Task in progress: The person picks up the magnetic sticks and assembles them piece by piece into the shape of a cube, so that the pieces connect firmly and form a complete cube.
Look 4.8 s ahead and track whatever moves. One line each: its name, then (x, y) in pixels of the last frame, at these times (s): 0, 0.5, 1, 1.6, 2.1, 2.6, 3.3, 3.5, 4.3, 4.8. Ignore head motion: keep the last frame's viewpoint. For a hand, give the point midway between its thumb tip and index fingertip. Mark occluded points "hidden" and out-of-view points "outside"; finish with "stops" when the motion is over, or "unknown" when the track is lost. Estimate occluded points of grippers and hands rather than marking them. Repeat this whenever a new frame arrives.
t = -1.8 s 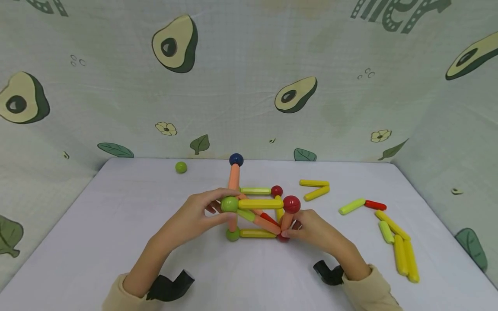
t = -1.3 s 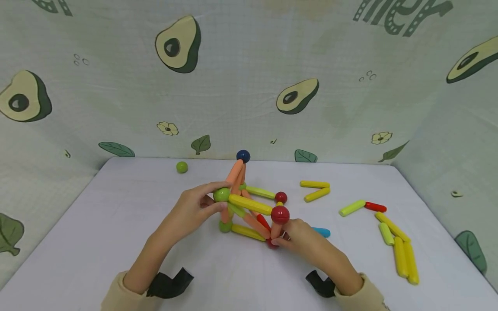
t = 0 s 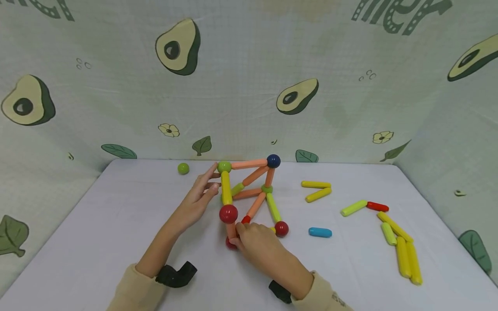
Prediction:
long yellow magnetic stick: (318, 195) (318, 195) (318, 195) (318, 195) (318, 201) (311, 197) (267, 198) (262, 203) stops
left hand: (219, 177) (234, 209) (231, 209) (233, 209) (233, 208) (232, 209) (232, 209) (232, 209) (197, 178) (179, 163)
right hand: (236, 245) (238, 237) (277, 208) (323, 198) (329, 204) (321, 205) (278, 203) (273, 206) stops

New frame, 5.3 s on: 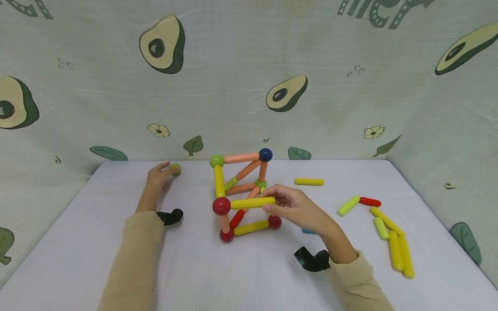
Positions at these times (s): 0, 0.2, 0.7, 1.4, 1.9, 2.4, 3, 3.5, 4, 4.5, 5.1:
green magnetic ball: (176, 168) (175, 168) (177, 171) (209, 247) (254, 253) stops
left hand: (169, 166) (170, 168) (176, 171) (213, 253) (260, 261) (263, 261) (248, 239) (233, 205) (250, 204) stops
right hand: (262, 207) (263, 207) (263, 208) (265, 204) (264, 205) (265, 205) (265, 203) (265, 202) (266, 203) (270, 204) (256, 256)

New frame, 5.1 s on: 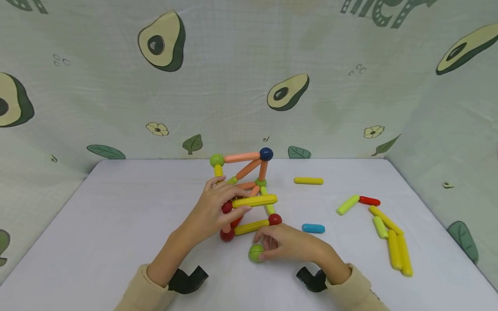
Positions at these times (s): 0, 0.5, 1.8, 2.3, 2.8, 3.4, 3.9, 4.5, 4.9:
green magnetic ball: (256, 253) (255, 254) (284, 194) stops
right hand: (257, 256) (255, 261) (286, 195) (287, 195) (310, 188) (342, 185) (354, 195) (353, 205) (352, 208)

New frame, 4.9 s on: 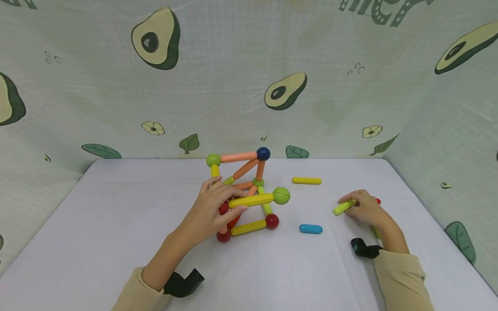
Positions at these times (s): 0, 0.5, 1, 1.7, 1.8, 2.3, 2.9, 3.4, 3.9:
light green magnetic stick: (345, 206) (345, 206) (337, 201) (297, 201) (292, 203) (276, 210) stops
left hand: (247, 204) (247, 204) (247, 203) (247, 204) (247, 204) (247, 204) (247, 204) (244, 204) (229, 209)
right hand: (350, 209) (350, 209) (340, 205) (299, 205) (293, 207) (279, 211) (277, 215) stops

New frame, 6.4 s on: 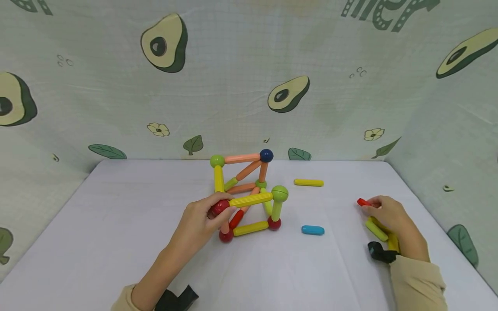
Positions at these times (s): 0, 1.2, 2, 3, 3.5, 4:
short red magnetic stick: (365, 203) (248, 221) (241, 216) stops
right hand: (373, 208) (251, 232) (242, 221) (309, 191) (323, 186) (321, 190)

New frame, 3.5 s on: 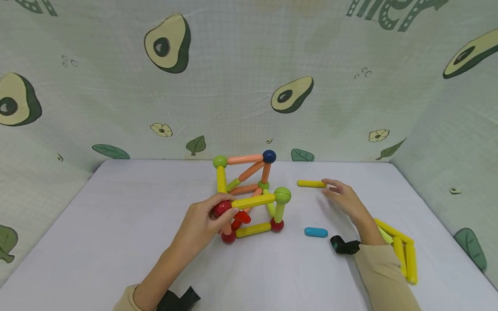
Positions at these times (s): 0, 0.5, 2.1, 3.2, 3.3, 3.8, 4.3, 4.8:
long yellow magnetic stick: (311, 184) (310, 184) (310, 212) (268, 228) (267, 228) (276, 234) (265, 226) (254, 226)
right hand: (327, 188) (325, 191) (326, 220) (282, 237) (283, 237) (276, 235) (266, 230) (256, 230)

